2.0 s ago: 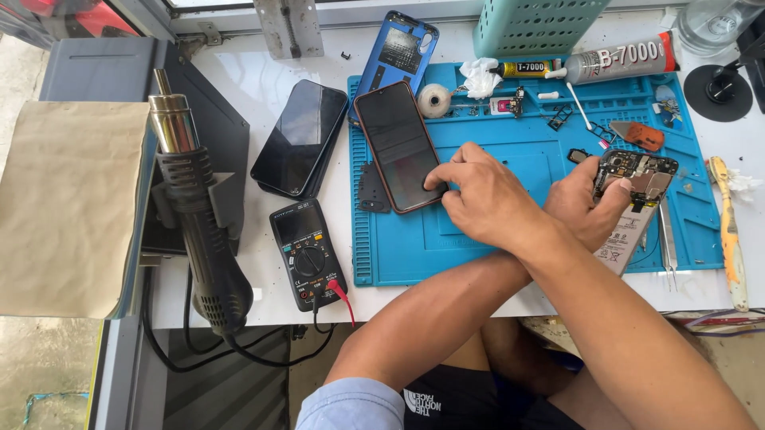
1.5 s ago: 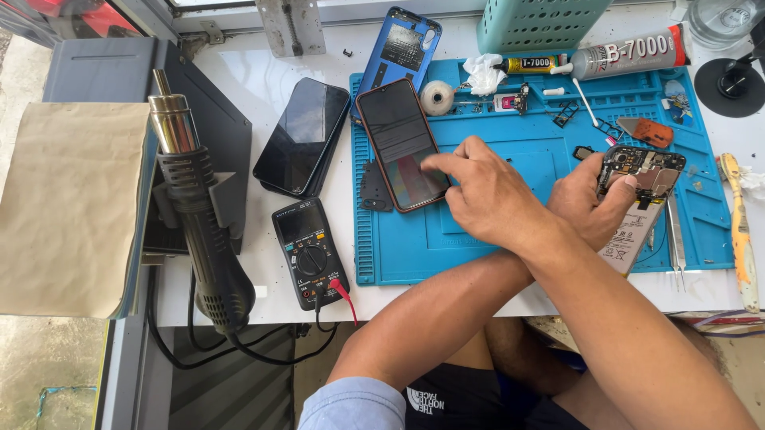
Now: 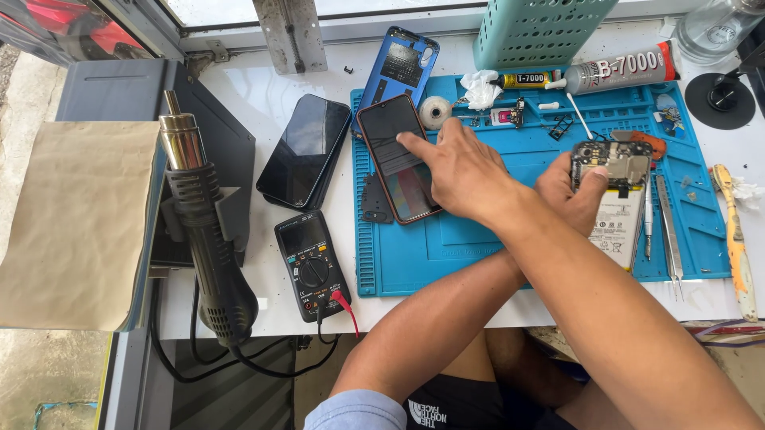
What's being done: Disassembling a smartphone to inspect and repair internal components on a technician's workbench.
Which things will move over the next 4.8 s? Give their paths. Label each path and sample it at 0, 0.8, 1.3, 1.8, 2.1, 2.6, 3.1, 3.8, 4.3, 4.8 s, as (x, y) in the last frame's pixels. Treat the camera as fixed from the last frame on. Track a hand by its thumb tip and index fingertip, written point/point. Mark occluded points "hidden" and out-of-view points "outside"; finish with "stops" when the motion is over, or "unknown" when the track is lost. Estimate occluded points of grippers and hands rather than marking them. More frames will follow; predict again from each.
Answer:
opened smartphone with exposed battery and circuit board: (612, 205) (617, 211) (594, 203) (610, 203) (614, 203) (601, 213) (619, 222) (604, 214) stops
left hand: (604, 169)/(605, 171) (606, 172)/(606, 178) (574, 159)/(576, 159) (597, 162)/(593, 168) (599, 166)/(599, 163) (581, 168)/(578, 177) (610, 176)/(609, 183) (592, 170)/(591, 177) (593, 167)/(591, 178) (600, 168)/(600, 178)
right hand: (451, 161)/(407, 142) (462, 210)/(426, 212) (455, 188)/(409, 160) (475, 218)/(431, 211) (474, 216)/(417, 195) (462, 229)/(433, 216) (472, 230)/(440, 228) (463, 220)/(424, 186) (466, 220)/(432, 173) (467, 230)/(427, 197)

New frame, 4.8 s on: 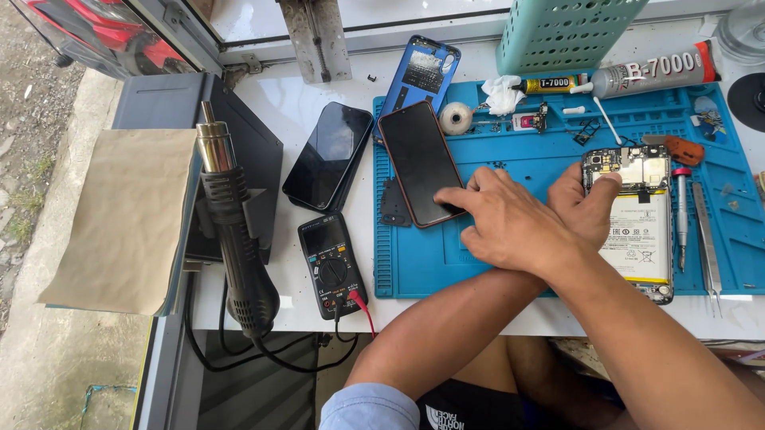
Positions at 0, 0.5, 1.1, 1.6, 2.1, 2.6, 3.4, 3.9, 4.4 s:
opened smartphone with exposed battery and circuit board: (632, 221) (611, 205) (619, 217) (639, 228) (640, 228) (642, 234) (636, 231) (638, 232) (641, 236)
left hand: (623, 173)/(623, 183) (590, 161)/(593, 157) (598, 171)/(600, 167) (633, 184)/(627, 196) (627, 185)/(625, 190) (633, 189)/(633, 195) (631, 188)/(631, 195) (634, 191)/(636, 201) (631, 187)/(626, 200)
right hand: (481, 233)/(443, 200) (413, 201)/(442, 133) (398, 193)/(442, 126) (469, 220)/(446, 211) (474, 216)/(437, 196) (479, 223)/(446, 202) (475, 222)/(447, 189) (468, 219)/(454, 218) (465, 223)/(447, 221)

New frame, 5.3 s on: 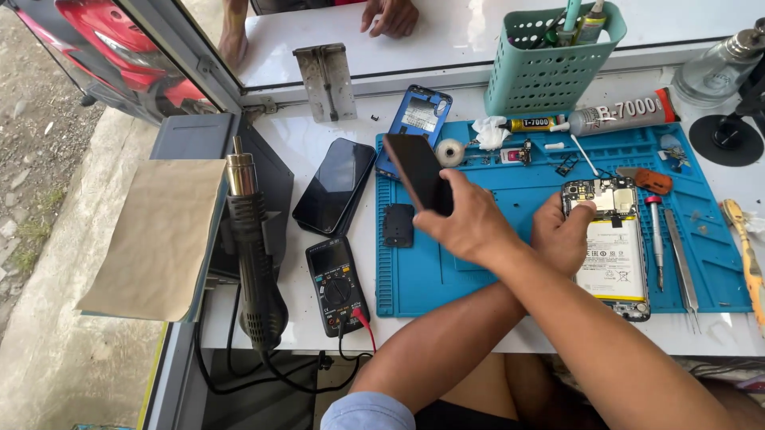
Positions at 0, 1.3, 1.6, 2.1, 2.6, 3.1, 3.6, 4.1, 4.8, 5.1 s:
opened smartphone with exposed battery and circuit board: (607, 247) (620, 245) (615, 254) (629, 257) (634, 258) (622, 256) (609, 251) (610, 247) (608, 250) (620, 247)
smartphone in a brown case: (420, 179) (443, 176) (431, 166) (417, 192) (414, 205) stops
left hand: (595, 204)/(596, 217) (590, 201)/(585, 199) (611, 213)/(608, 217) (620, 210)/(625, 213) (625, 214)/(629, 215) (614, 209)/(618, 212) (596, 201)/(595, 199) (602, 197)/(598, 203) (608, 202)/(610, 204) (620, 201)/(625, 203)
right hand: (416, 216)/(442, 174) (527, 182)/(432, 186) (456, 217)/(443, 174) (411, 234)/(440, 182) (396, 246)/(437, 194) (432, 227)/(438, 192) (658, 214)/(666, 192) (650, 215)/(647, 191) (649, 226)/(634, 220) (662, 225)/(651, 217)

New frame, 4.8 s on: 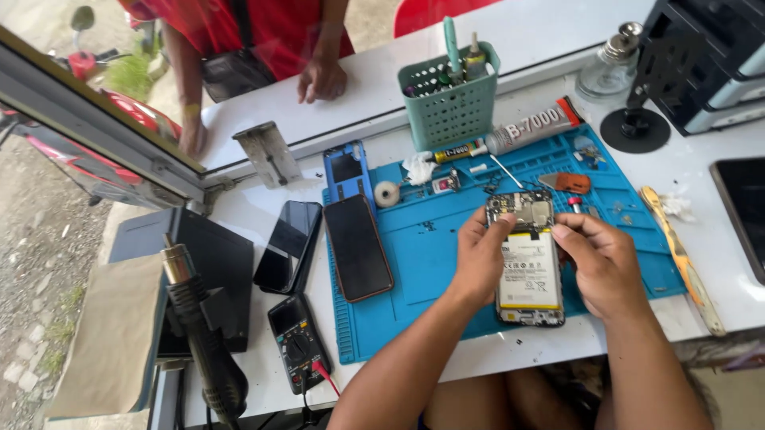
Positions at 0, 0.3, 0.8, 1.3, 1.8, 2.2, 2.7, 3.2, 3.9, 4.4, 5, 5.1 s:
opened smartphone with exposed battery and circuit board: (526, 258) (527, 256) (532, 258) (532, 264) (529, 265) (526, 265) (521, 258) (523, 260) (511, 246) (510, 244) stops
left hand: (511, 215)/(515, 216) (515, 213)/(520, 214) (524, 215)/(531, 215) (523, 218)/(532, 219) (524, 220)/(532, 221) (522, 219)/(528, 223) (504, 212)/(505, 216) (506, 215)/(506, 219) (488, 204)/(487, 209) (487, 204)/(488, 207) (478, 204)/(477, 211) (476, 203)/(476, 212)
right hand: (557, 228)/(546, 224) (558, 228)/(549, 222) (568, 233)/(556, 229) (570, 235)/(559, 238) (569, 239)/(559, 244) (566, 240)/(554, 241) (554, 238)/(543, 229) (553, 248)/(547, 224) (544, 255)/(535, 228) (545, 260)/(537, 230) stops

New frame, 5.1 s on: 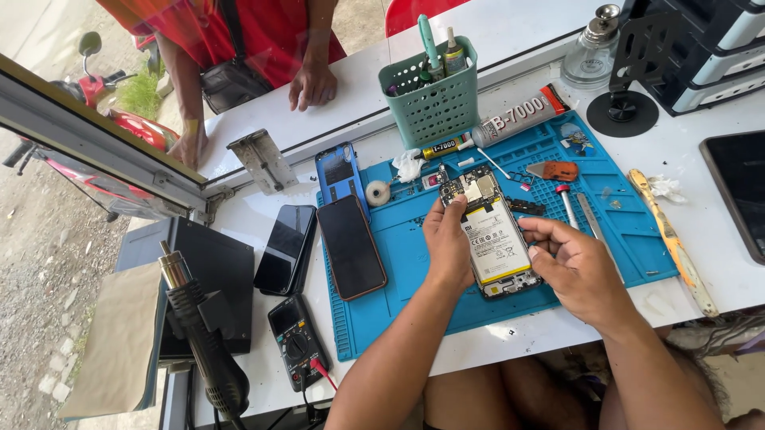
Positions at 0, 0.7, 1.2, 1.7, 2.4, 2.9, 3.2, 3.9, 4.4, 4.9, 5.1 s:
left hand: (460, 197)/(461, 206) (452, 196)/(458, 197) (454, 196)/(458, 192) (456, 196)/(460, 191) (461, 196)/(444, 190) (455, 198)/(435, 195) (458, 199)/(448, 191) (469, 198)/(472, 183) (470, 198)/(454, 180) (459, 195)/(440, 197) (451, 199)/(456, 189)
right hand: (529, 251)/(517, 223) (528, 252)/(515, 224) (534, 254)/(520, 234) (537, 258)/(523, 239) (539, 260)/(526, 243) (543, 261)/(534, 242) (543, 260)/(535, 243) (537, 259)/(529, 250) (530, 262)/(537, 260) (541, 249)/(531, 253) (539, 248)/(528, 254)

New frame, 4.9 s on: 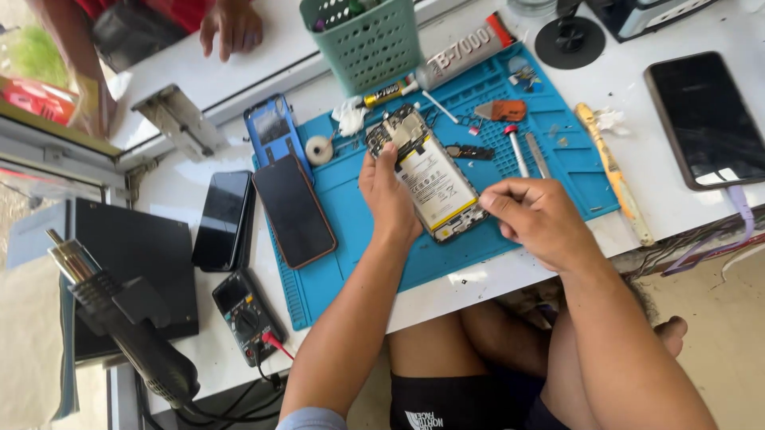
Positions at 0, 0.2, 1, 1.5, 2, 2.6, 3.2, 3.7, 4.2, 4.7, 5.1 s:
opened smartphone with exposed battery and circuit board: (429, 174) (428, 174) (422, 175) (416, 176) (413, 175) (417, 177) (417, 180) (419, 176) (401, 165) (348, 156) (280, 164)
left hand: (398, 144)/(382, 148) (392, 149)/(397, 137) (389, 146)/(395, 145) (379, 145)/(385, 151) (378, 147)/(383, 149) (381, 150)/(387, 160) (383, 148)/(385, 159) (394, 146)/(379, 135) (365, 144)/(363, 133) (304, 146)/(319, 135) (239, 154)/(256, 136)
right hand: (487, 195)/(477, 201) (486, 195)/(475, 201) (480, 196)/(470, 204) (474, 200)/(465, 185) (464, 206)/(464, 187) (472, 208)/(469, 195) (468, 206)/(472, 198) (475, 206)/(468, 193) (532, 175)/(519, 156) (487, 149)/(473, 129) (482, 166)/(470, 147)

